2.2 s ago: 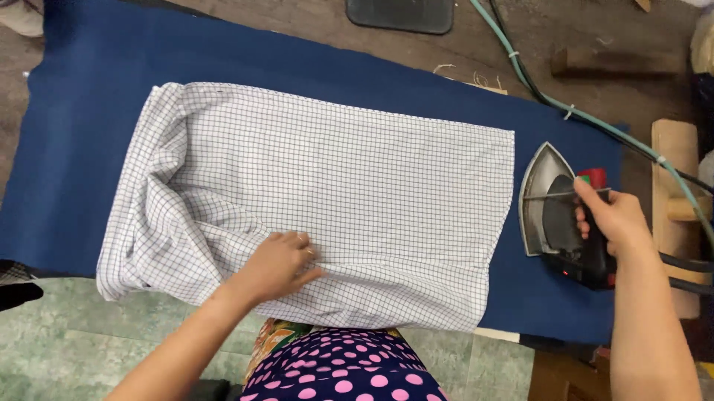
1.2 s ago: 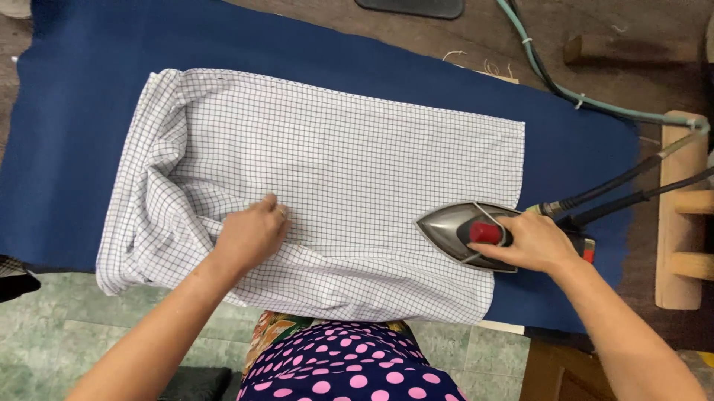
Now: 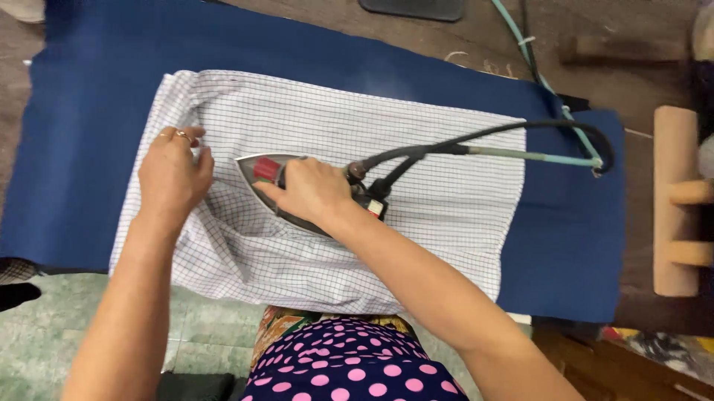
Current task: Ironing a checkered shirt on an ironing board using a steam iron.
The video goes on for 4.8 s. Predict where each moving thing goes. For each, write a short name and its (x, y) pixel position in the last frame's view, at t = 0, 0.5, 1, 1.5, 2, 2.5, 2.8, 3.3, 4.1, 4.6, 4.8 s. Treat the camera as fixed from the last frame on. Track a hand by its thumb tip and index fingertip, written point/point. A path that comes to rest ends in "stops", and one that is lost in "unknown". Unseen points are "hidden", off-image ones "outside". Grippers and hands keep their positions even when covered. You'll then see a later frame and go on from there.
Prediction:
white checkered shirt: (318, 212) (322, 193) (323, 191) (317, 193) (313, 200) (313, 192) (312, 190) (312, 198) (296, 198) (297, 204) (290, 207)
steam iron: (303, 192) (461, 182) (526, 178) (438, 159) (319, 116) (458, 131) (532, 139) (447, 133) (246, 106) (265, 142) (259, 152)
left hand: (204, 153)/(201, 134) (267, 150)/(268, 126) (288, 127)/(277, 98) (282, 114)/(269, 84) (285, 173)/(233, 114) (293, 136)/(259, 101) (299, 121)/(267, 82) (243, 103)/(233, 79) (152, 118)/(149, 131) (150, 118)/(154, 132) (142, 117)/(148, 131)
right hand: (258, 189)/(292, 193) (435, 163)/(456, 172) (508, 162)/(530, 172) (407, 144)/(439, 156) (274, 98)/(308, 104) (427, 108)/(454, 117) (515, 113)/(547, 133) (415, 125)/(450, 133) (188, 77)/(237, 88) (209, 123)/(255, 128) (205, 133)/(248, 142)

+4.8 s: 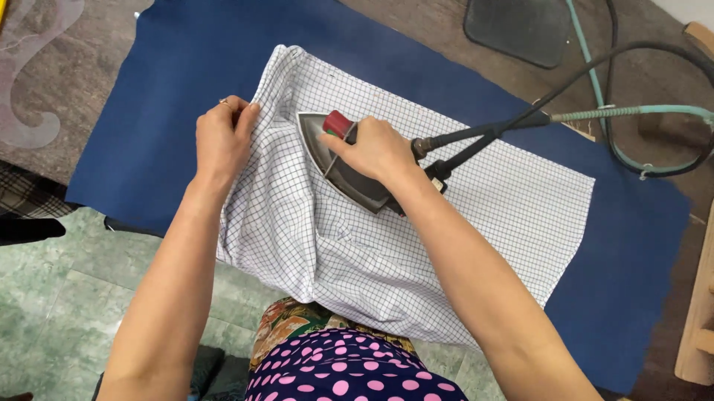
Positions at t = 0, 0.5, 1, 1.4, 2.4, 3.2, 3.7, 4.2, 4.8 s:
white checkered shirt: (368, 221) (366, 224) (376, 208) (389, 214) (403, 210) outside outside outside outside
steam iron: (359, 163) (356, 175) (364, 119) (418, 145) (652, 275) (640, 284) stops
left hand: (256, 103)/(255, 117) (270, 104)/(268, 113) (275, 109)/(272, 114) (271, 113)/(269, 118) (244, 142)/(251, 127) outside outside outside outside
right hand: (323, 136)/(354, 152) (305, 167)/(339, 170) (326, 89)/(359, 102) (396, 104)/(423, 132) (687, 230)/(706, 257) outside outside outside outside

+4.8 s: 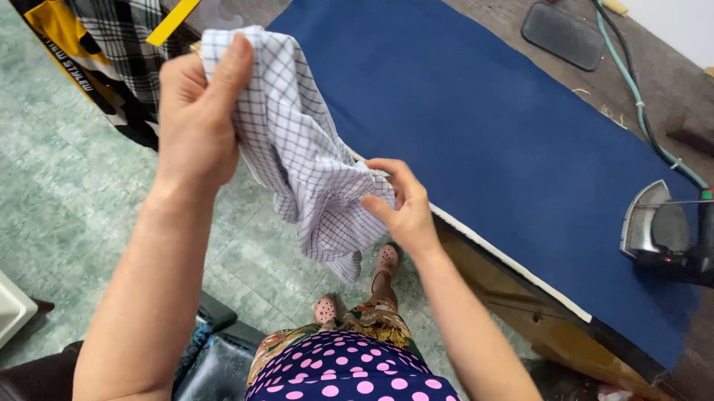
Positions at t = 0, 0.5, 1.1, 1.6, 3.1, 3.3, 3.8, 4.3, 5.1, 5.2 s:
white checkered shirt: (307, 156) (344, 161) (287, 203) (478, 100) (434, 148) (430, 146) (438, 136) (417, 144) (430, 143) (431, 141)
left hand: (243, 42)/(271, 61) (296, 76)/(265, 115) (190, 137)/(188, 159) (626, 7)/outside (425, 144)/(441, 125) (422, 133)/(430, 126) (457, 146)/(460, 141) (482, 246)/(474, 238) (434, 145)/(439, 130) (445, 150)/(450, 133)
right hand: (363, 195)/(367, 166) (428, 189)/(430, 193) (322, 246)/(327, 240) (554, 165)/(543, 169) (528, 130)/(524, 124) (535, 130)/(533, 122) (550, 115)/(548, 107) (538, 110)/(536, 110) (524, 201)/(520, 208) (525, 198)/(520, 208)

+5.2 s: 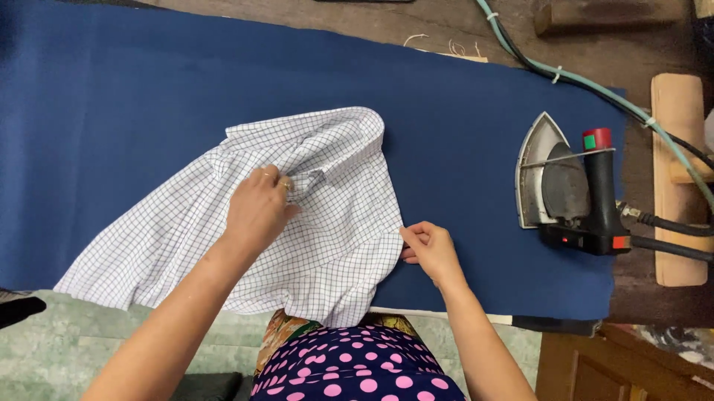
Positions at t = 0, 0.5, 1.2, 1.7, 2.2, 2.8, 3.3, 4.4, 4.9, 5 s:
white checkered shirt: (266, 221) (266, 218) (278, 212) (285, 216) (288, 216) (286, 215) (286, 209) (280, 210) (278, 211) (276, 214)
left hand: (292, 213)/(286, 190) (267, 291)/(264, 285) (303, 251)/(303, 239) (303, 169)/(309, 150) (328, 176)/(327, 165) (320, 174)/(322, 166) (343, 187)/(346, 161) (386, 211)/(391, 170) (386, 239)/(406, 223) (390, 272)/(402, 254)
right hand: (398, 230)/(402, 234) (402, 240)/(398, 247) (402, 238)/(400, 241) (401, 236)/(403, 247) (400, 235)/(403, 247) (401, 236)/(403, 246) (402, 233)/(404, 249) (377, 238)/(394, 202) (586, 148)/(588, 162) (581, 146)/(573, 164)

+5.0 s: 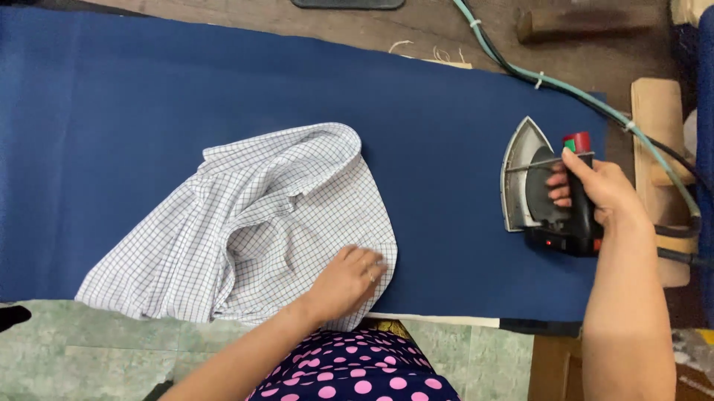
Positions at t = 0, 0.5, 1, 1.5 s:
steam iron: (549, 189) (442, 202) (412, 206) (415, 196)
left hand: (377, 285)/(389, 266) (383, 298)/(383, 280) (379, 298)/(384, 280) (378, 298)/(383, 286)
right hand: (562, 152)/(554, 170) (427, 197)/(438, 195) (382, 224)/(416, 210) (387, 197)/(418, 195)

